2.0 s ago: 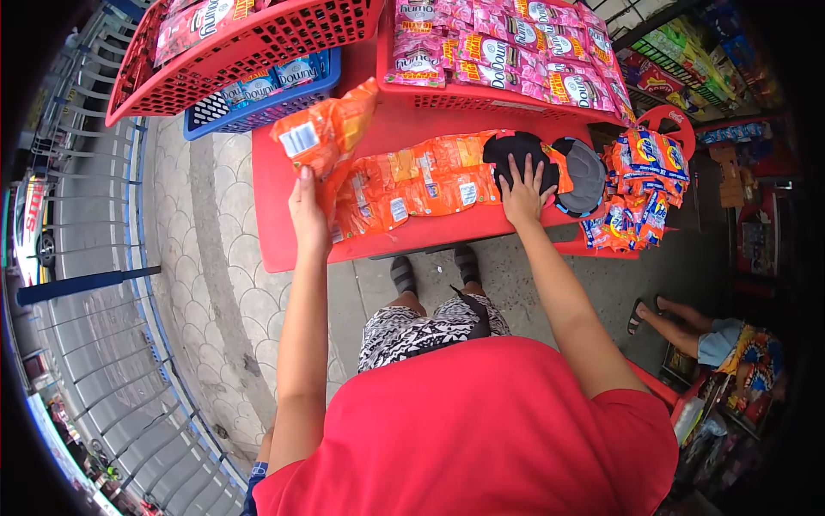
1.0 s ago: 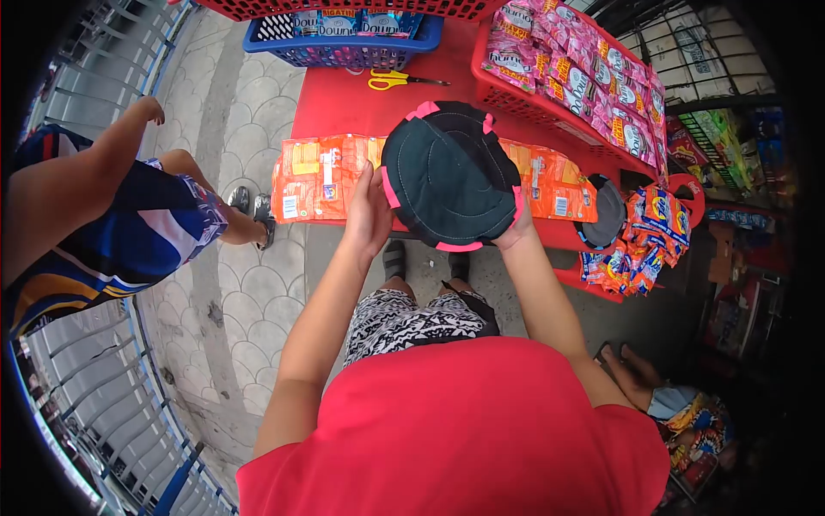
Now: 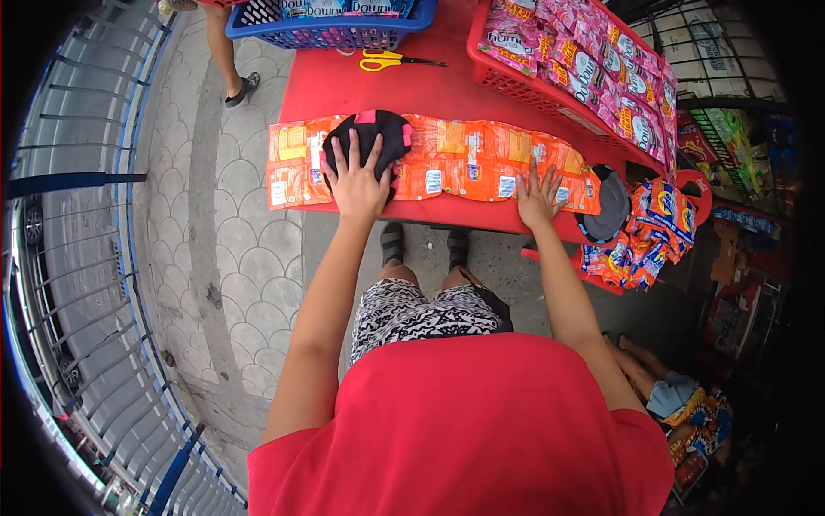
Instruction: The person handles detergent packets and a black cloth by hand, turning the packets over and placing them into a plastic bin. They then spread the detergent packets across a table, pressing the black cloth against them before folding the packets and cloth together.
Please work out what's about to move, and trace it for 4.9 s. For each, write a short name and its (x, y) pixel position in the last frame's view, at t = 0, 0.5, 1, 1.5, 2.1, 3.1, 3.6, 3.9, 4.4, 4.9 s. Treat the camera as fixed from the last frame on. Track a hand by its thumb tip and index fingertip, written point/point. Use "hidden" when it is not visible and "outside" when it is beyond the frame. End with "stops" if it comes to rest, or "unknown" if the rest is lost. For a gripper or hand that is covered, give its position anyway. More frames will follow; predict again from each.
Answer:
strip of orange Tide detergent packets: hidden hidden hidden (418, 159) (418, 159) (496, 174) (470, 162) (470, 162) (463, 163) (457, 163)
round black cloth with pink trim: (366, 150) (286, 139) (263, 140) (242, 210) (246, 183) (490, 148) (379, 123) (421, 135) (339, 115) (369, 132)
left hand: (389, 166)/(379, 137) (300, 147)/(279, 129) (266, 138)/(280, 152) (231, 201)/(249, 197) (251, 174)/(263, 165) (493, 179)/(485, 134) (376, 148)/(362, 115) (430, 148)/(404, 116) (333, 109)/(352, 109) (364, 123)/(362, 120)

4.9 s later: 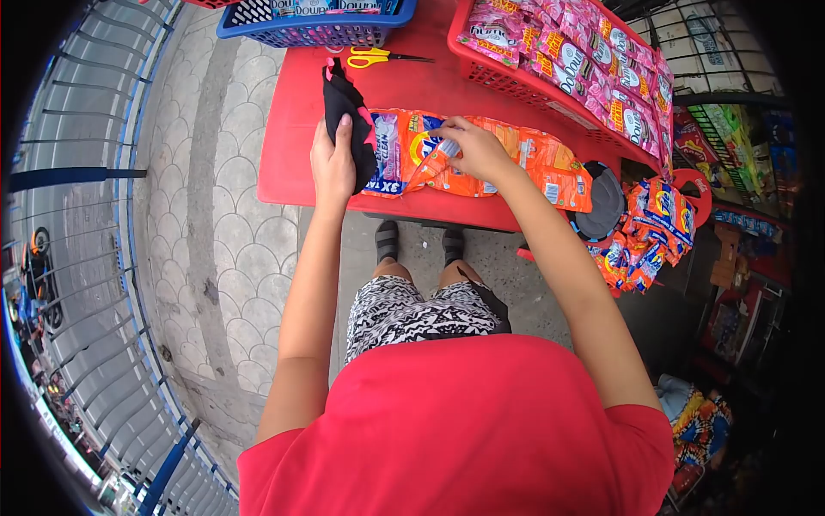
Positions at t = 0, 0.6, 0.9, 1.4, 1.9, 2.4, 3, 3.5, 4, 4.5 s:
strip of orange Tide detergent packets: (441, 157) (457, 154) (479, 140) (458, 153) (497, 159) (430, 151) (470, 152) (468, 152) (493, 156) (519, 153)
round black cloth with pink trim: (348, 125) (364, 121) (421, 139) (353, 138) (424, 150) (463, 133) (413, 142) (567, 170) (594, 267) (607, 279)
left hand: (342, 117)/(343, 115) (366, 128)/(339, 99) (459, 164)/(451, 128) (381, 153)/(372, 124) (356, 153)/(353, 130) (349, 171)/(339, 153) (352, 172)/(335, 154) (355, 166)/(347, 144) (562, 210)/(566, 194) (574, 160)/(584, 156)
right hand: (452, 158)/(438, 136) (469, 205)/(469, 193) (465, 173)/(465, 149) (466, 178)/(470, 150) (430, 155)/(440, 116) (438, 134)/(449, 112) (374, 168)/(379, 135) (560, 176)/(588, 153) (617, 265)/(608, 255) (628, 275)/(619, 267)

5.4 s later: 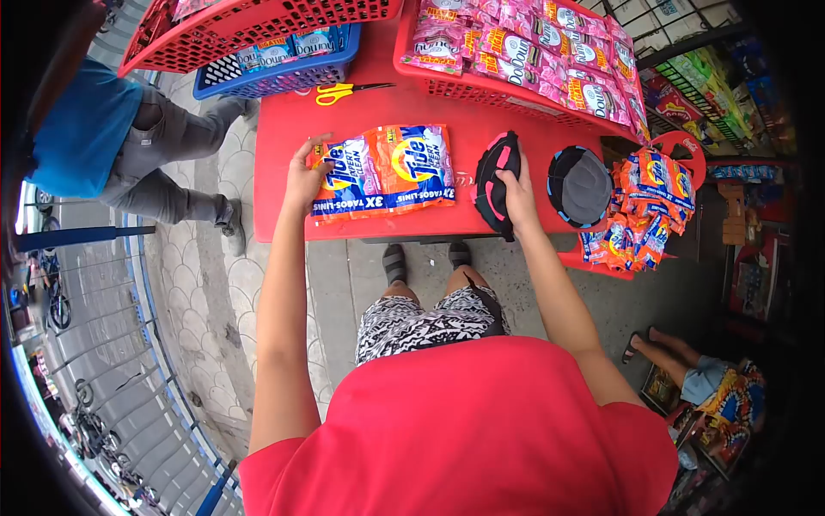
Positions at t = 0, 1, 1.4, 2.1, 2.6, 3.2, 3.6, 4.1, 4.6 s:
strip of orange Tide detergent packets: (383, 172) (375, 179) (376, 179) (372, 174) (372, 174) (372, 174) (372, 174) (403, 173) (368, 174)
round black cloth with pink trim: (496, 184) (435, 160) (436, 165) (431, 160) (431, 160) (431, 160) (427, 156) (377, 164) (439, 157)
left hand: (335, 166)/(329, 135) (339, 159)/(333, 154) (350, 157)/(344, 153) (144, 192)/(173, 136) unknown
right hand: (496, 171)/(511, 142) (407, 159)/(415, 128) (407, 160)/(416, 128) (694, 129)/(649, 44) unknown

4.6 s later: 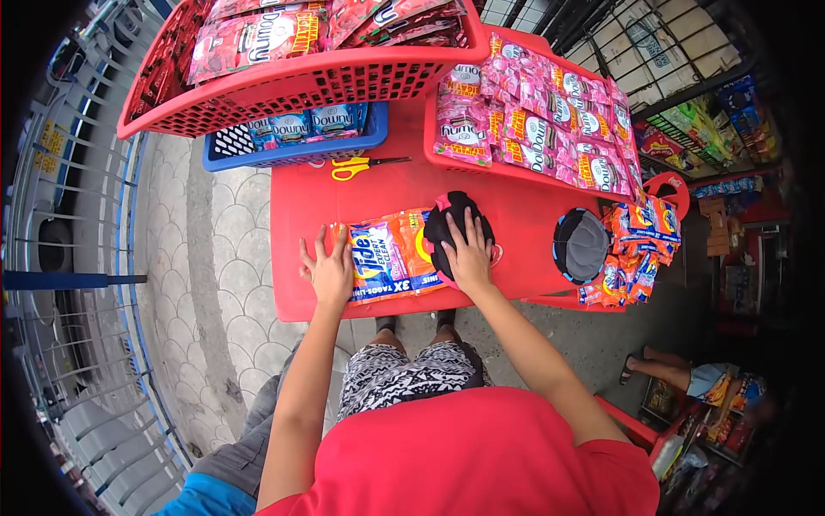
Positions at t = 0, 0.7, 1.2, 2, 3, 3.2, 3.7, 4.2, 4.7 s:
strip of orange Tide detergent packets: (393, 254) (398, 255) (396, 256) (397, 258) (399, 260) (397, 256) (396, 256) (422, 250) (388, 261)
round black cloth with pink trim: (458, 233) hidden hidden hidden (456, 236) (456, 234) (457, 235) (372, 238) (380, 212)
left hand: (352, 249)/(343, 228) (372, 232)/(360, 213) (376, 241)/(370, 221) (386, 236)/(374, 223) (395, 236)/(388, 219) (379, 242)/(366, 222) (359, 247)/(355, 231) (326, 235)/(329, 237) (329, 243)/(302, 217)

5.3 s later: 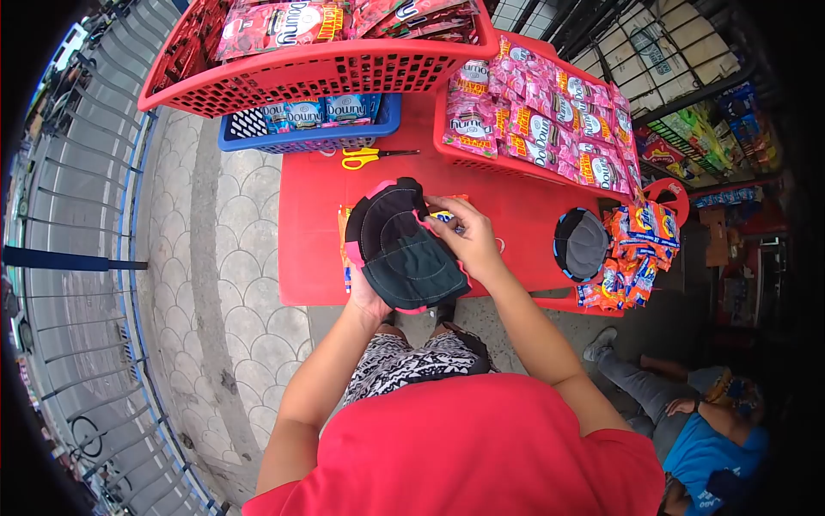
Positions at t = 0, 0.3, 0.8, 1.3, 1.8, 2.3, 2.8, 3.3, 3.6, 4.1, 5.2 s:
strip of orange Tide detergent packets: (438, 219) (438, 219) (381, 241) (422, 232) (408, 241) (527, 268) (709, 302) (727, 365) (723, 363) (740, 314) (747, 272)
round black cloth with pink trim: (404, 248) (325, 211) (432, 234) (350, 234) (318, 229) (458, 259) (535, 270) (618, 314) (652, 348) hidden (736, 258)
left hand: (353, 233)/(396, 223) (311, 220)/(330, 201) (456, 258)/(447, 220) (375, 238)/(348, 216) (311, 226)/(314, 223) (470, 272)/(456, 227) (532, 278)/(539, 258) (633, 300)/(619, 292) (664, 331)/(660, 318) (722, 289)/(718, 295) (737, 272)/(734, 265)
right hand: (434, 220)/(432, 200) (479, 226)/(482, 212) (468, 256)/(477, 227) (453, 247)/(475, 209) (439, 245)/(445, 214) (513, 264)/(504, 235) (655, 324)/(660, 298) (705, 384)/(717, 372) (708, 377)/(717, 365) (718, 331)/(723, 323) (737, 263)/(733, 260)

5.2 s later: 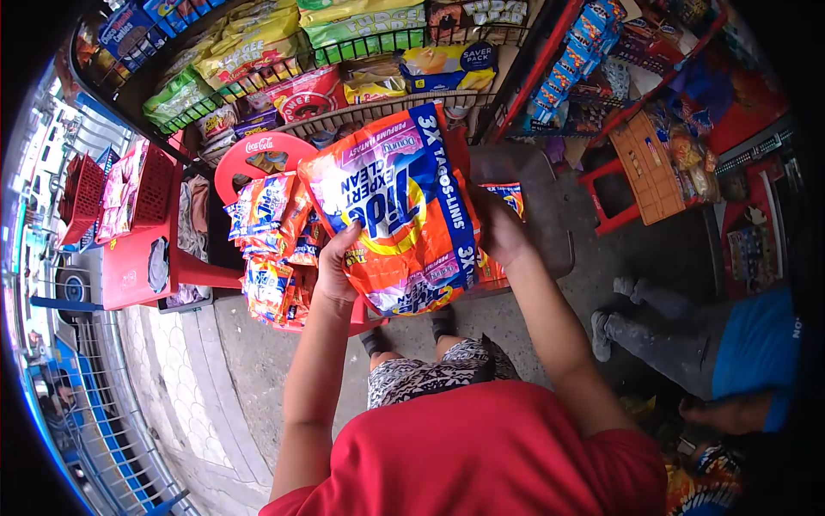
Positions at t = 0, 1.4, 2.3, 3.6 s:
strip of orange Tide detergent packets: (393, 209) (284, 270) (269, 276) (240, 248)
round black cloth with pink trim: (464, 174) (318, 174) (327, 197) (286, 269)
left hand: (353, 229)/(374, 208) (266, 311)/(276, 271) (253, 325)/(257, 280) (254, 271)/(276, 247)
right hand: (471, 188)/(447, 187) (324, 159)/(316, 132) (321, 170)/(302, 164) (283, 299)/(262, 256)

